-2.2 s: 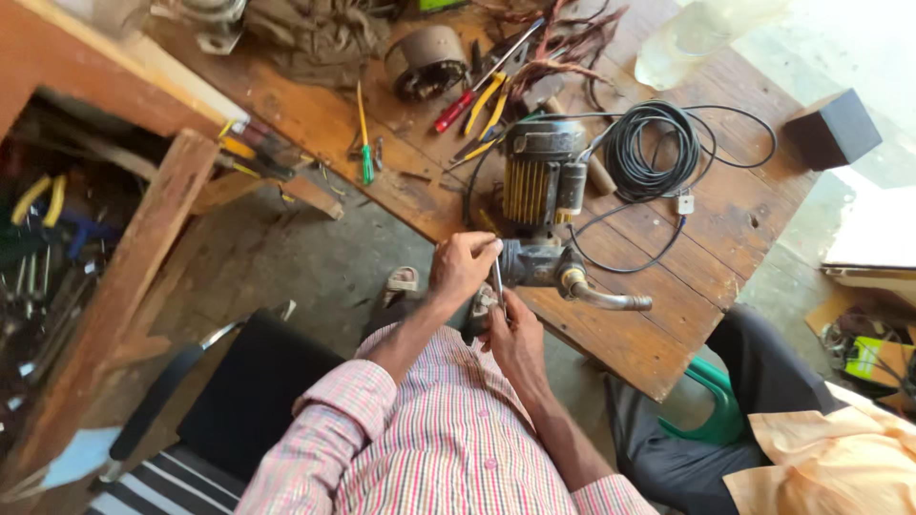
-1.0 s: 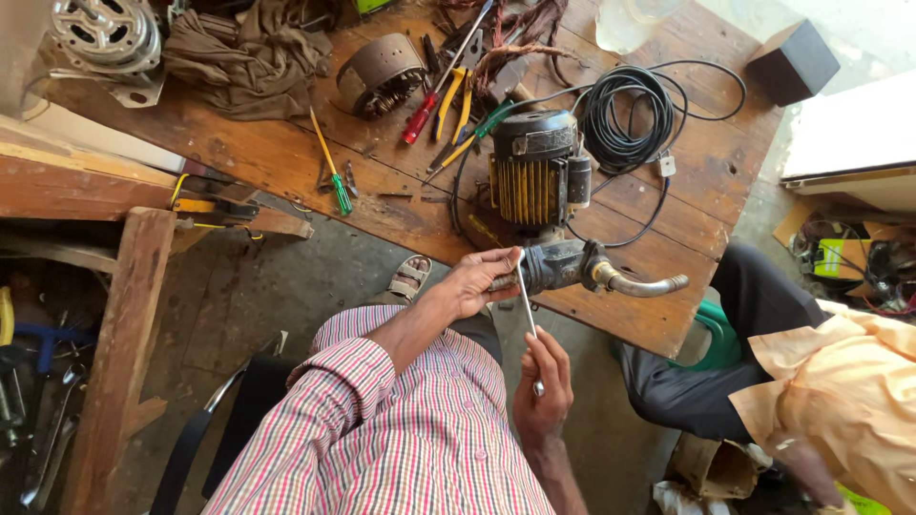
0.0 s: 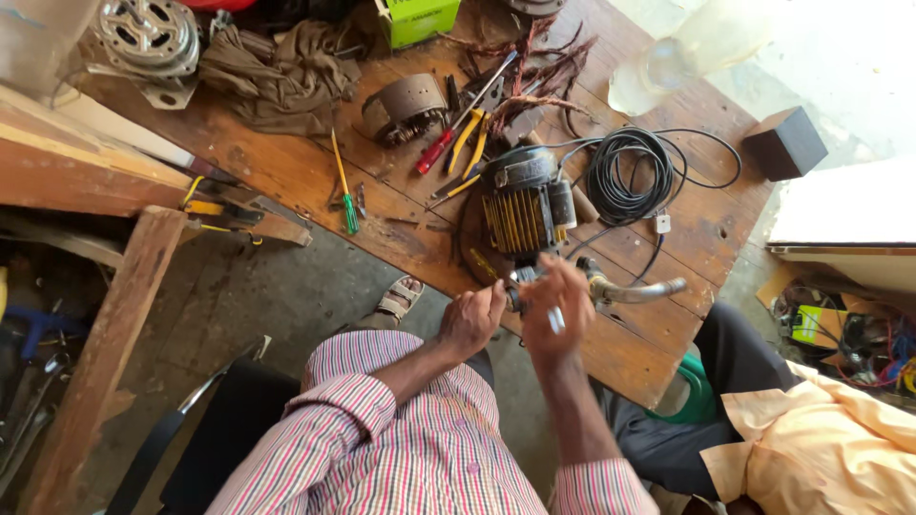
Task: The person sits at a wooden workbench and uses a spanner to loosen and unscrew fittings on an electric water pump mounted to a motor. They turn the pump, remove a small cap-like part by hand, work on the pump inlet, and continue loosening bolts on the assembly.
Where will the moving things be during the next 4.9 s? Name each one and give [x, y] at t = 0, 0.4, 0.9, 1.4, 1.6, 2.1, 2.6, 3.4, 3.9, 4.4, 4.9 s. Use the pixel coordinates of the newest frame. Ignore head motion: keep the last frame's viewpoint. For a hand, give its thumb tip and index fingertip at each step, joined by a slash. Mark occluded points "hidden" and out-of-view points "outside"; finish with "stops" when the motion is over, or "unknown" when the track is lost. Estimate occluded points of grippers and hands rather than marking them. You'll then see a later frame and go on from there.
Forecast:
silver ring spanner: [544, 300] [465, 224] [541, 265] [520, 335] [533, 320] [477, 210] [495, 265] outside [804, 513] [772, 503] [711, 447]
left hand: [503, 288]/[498, 299] [506, 299]/[503, 309] [503, 299]/[496, 277] [505, 275]/[511, 265] [507, 275]/[514, 265] [499, 285]/[505, 285] [484, 292]/[489, 274] [444, 282]/[444, 263] [427, 273]/[428, 257] [428, 277]/[431, 264] [477, 330]/[472, 336]
right hand: [548, 274]/[550, 257] [448, 197]/[452, 201] [571, 262]/[561, 254] [525, 370]/[531, 350] [542, 336]/[544, 315] [472, 202]/[481, 210] [493, 267]/[497, 260] outside outside outside [803, 491]/[702, 422]

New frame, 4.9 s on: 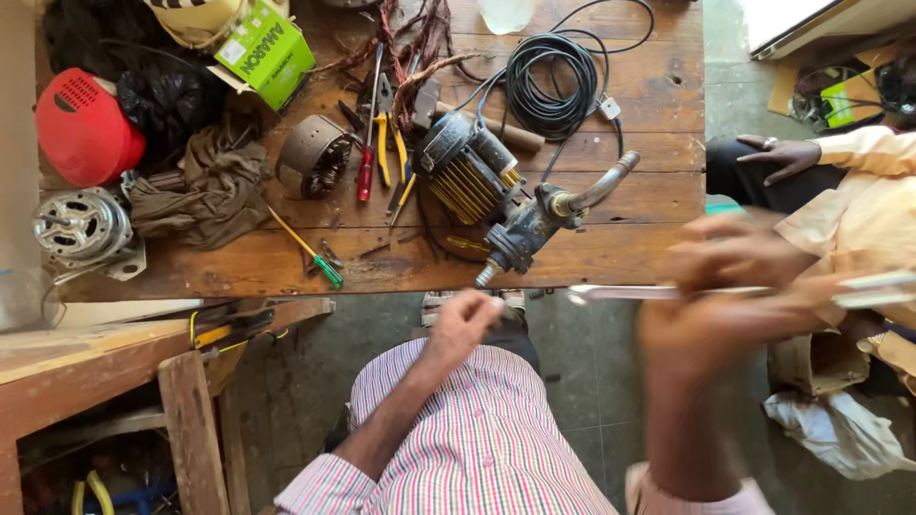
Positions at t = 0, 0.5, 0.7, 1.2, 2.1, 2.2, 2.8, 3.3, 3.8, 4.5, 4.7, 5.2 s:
silver ring spanner: [744, 293] [572, 322] [573, 325] [529, 311] [540, 308] [544, 312] [494, 269] [498, 267] [592, 248] [537, 317] [528, 315] [528, 305]
left hand: [499, 303]/[500, 310] [510, 286]/[513, 279] [516, 284]/[517, 275] [518, 273]/[513, 274] [513, 272]/[522, 235] [515, 276]/[536, 241] [507, 282]/[506, 233] [495, 256]/[490, 245] [486, 234]/[493, 247] [488, 240]/[490, 251] stops
right hand: [853, 286]/[724, 275] [609, 315]/[586, 317] [591, 326]/[580, 317] [540, 305]/[527, 300] [559, 311]/[552, 306] [561, 316]/[557, 314] [492, 265]/[485, 245] [492, 269]/[486, 252] [607, 239]/[589, 234] [529, 281]/[522, 287] [523, 272]/[518, 283] [534, 271]/[522, 275]

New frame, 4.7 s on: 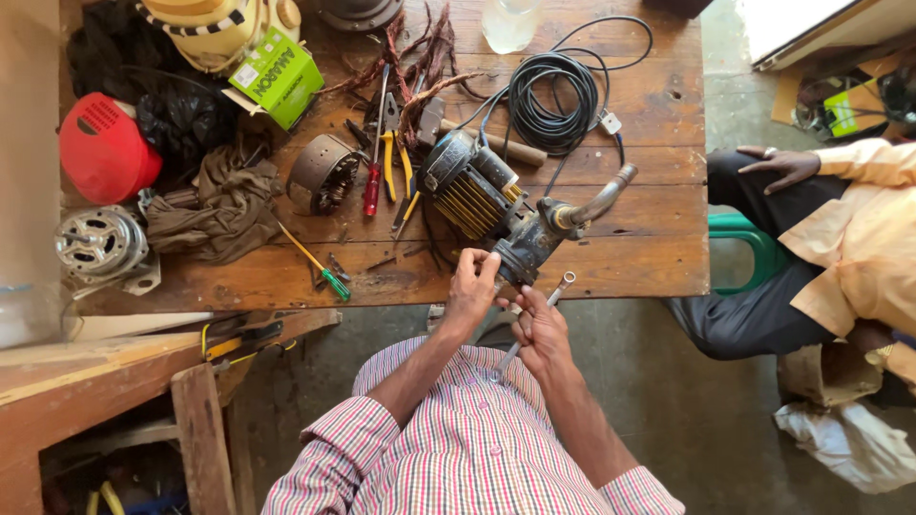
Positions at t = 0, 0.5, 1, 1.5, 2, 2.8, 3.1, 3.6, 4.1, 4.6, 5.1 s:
silver ring spanner: [532, 326] [532, 317] [578, 324] [550, 319] [516, 289] [641, 218] [623, 224] [578, 246] [588, 255] stops
left hand: [496, 256]/[494, 259] [494, 253]/[494, 256] [515, 302]/[520, 299] [524, 280]/[527, 286] [523, 295]/[523, 279] [508, 285]/[517, 297] [504, 288]/[510, 290] [498, 293]/[501, 293] [493, 286]/[512, 303] [504, 285]/[499, 278] [501, 284]/[505, 285]
right hand: [527, 284]/[522, 295] [538, 283]/[526, 287] [594, 327]/[582, 320] [582, 321]/[569, 317] [512, 283]/[505, 270] [628, 218]/[610, 218] [614, 230]/[597, 231] [570, 251]/[557, 252] [579, 258]/[565, 261] stops

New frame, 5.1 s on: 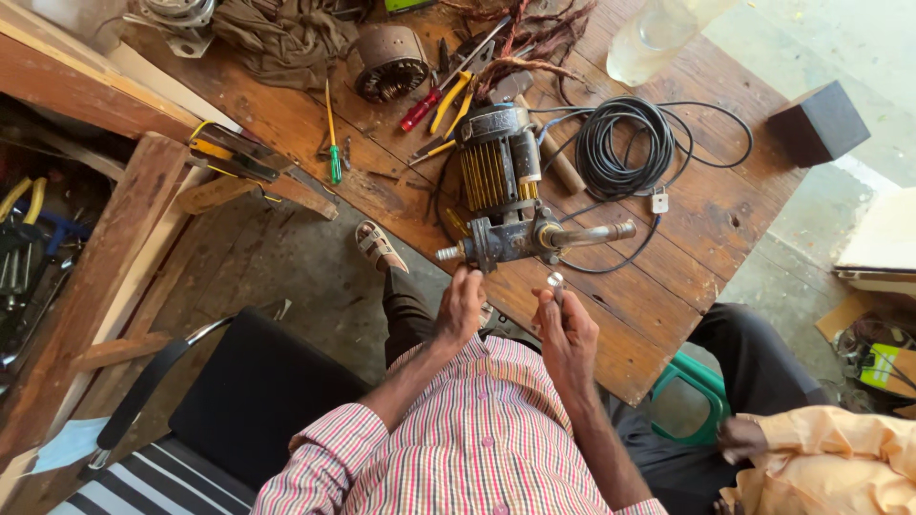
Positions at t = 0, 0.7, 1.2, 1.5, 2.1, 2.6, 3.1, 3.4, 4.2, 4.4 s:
silver ring spanner: [558, 300] [555, 295] [549, 298] [553, 296] [555, 298] [567, 302] [588, 312] stops
left hand: [477, 277]/[479, 281] [480, 283]/[481, 273] [483, 277]/[482, 269] [481, 274]/[479, 265] [481, 268]/[484, 278] [463, 274]/[449, 262] [447, 277]/[440, 233] [451, 274]/[425, 231] [447, 282]/[437, 238] [445, 284]/[436, 235]
right hand: [547, 296]/[536, 293] [545, 295]/[534, 293] [540, 298]/[530, 295] [543, 296]/[533, 293] [543, 298]/[533, 297] [555, 303]/[545, 298] [576, 312]/[566, 308] [574, 314]/[562, 310] stops

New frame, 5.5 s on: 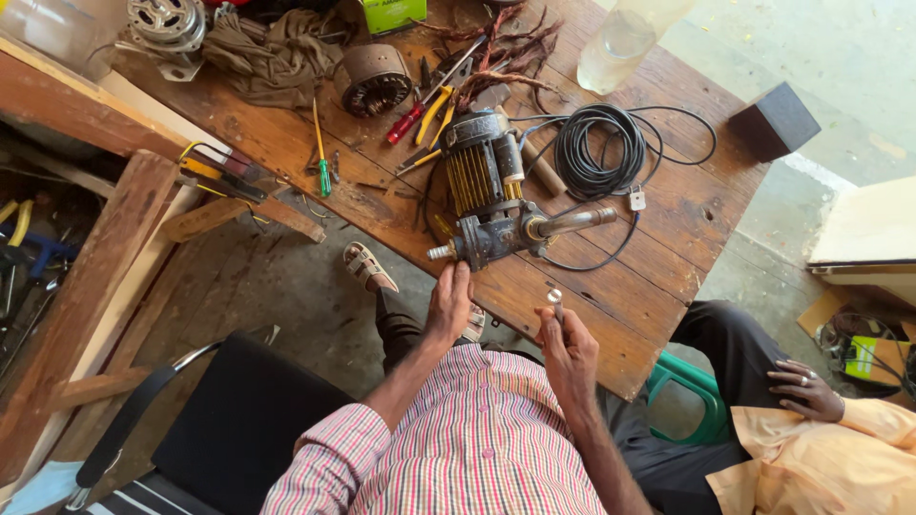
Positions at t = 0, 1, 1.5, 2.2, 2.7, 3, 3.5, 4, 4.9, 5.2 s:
silver ring spanner: [558, 313] [483, 280] [523, 324] [507, 314] [508, 319] [507, 320] [512, 323] [509, 320] [519, 317] [527, 316]
small metal bolt: [464, 266] [465, 271] [465, 269] [463, 265] [464, 264] [462, 265] [464, 267] [462, 269] [432, 276] hidden
left hand: [462, 265]/[470, 282] [467, 276]/[472, 279] [464, 270]/[467, 287] [461, 260]/[469, 281] [463, 264]/[469, 278] [462, 266]/[468, 278] [475, 275]/[473, 274] [465, 271]/[464, 273] [422, 276]/[437, 283] [419, 217]/[429, 225]
right hand: [550, 315]/[539, 314] [477, 291]/[483, 287] [517, 329]/[522, 329] [498, 320]/[503, 315] [499, 325]/[503, 323] [498, 326]/[503, 322] [502, 328]/[508, 325] [501, 326]/[506, 324] [511, 325]/[515, 323] [518, 322]/[523, 321]

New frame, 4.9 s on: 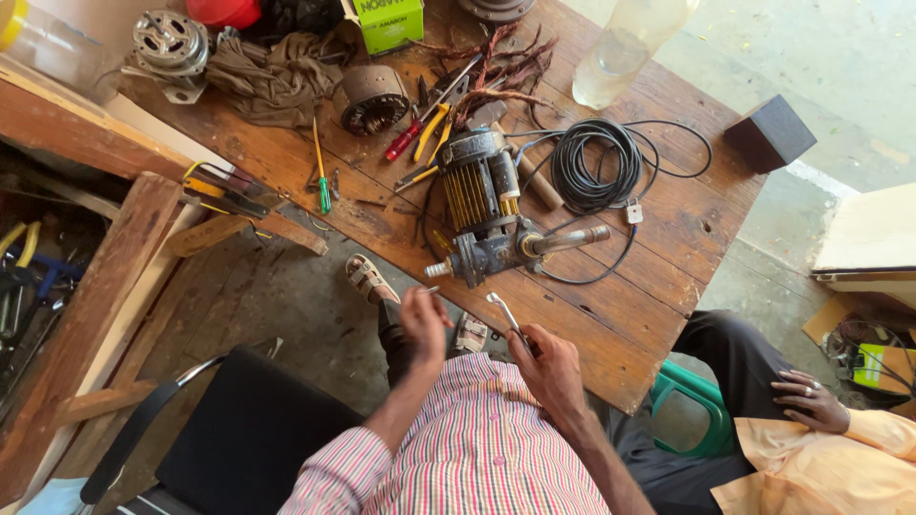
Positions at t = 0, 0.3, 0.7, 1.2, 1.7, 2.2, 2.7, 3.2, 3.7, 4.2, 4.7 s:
left hand: [422, 289]/[437, 296] [419, 232]/[428, 239] [451, 241]/[450, 244] [448, 242]/[450, 244] [451, 246]/[449, 247] [446, 249]/[452, 242] [454, 238]/[452, 244] [451, 235]/[450, 242] [453, 228]/[448, 240] [449, 237]/[443, 247] [453, 245]/[455, 245]

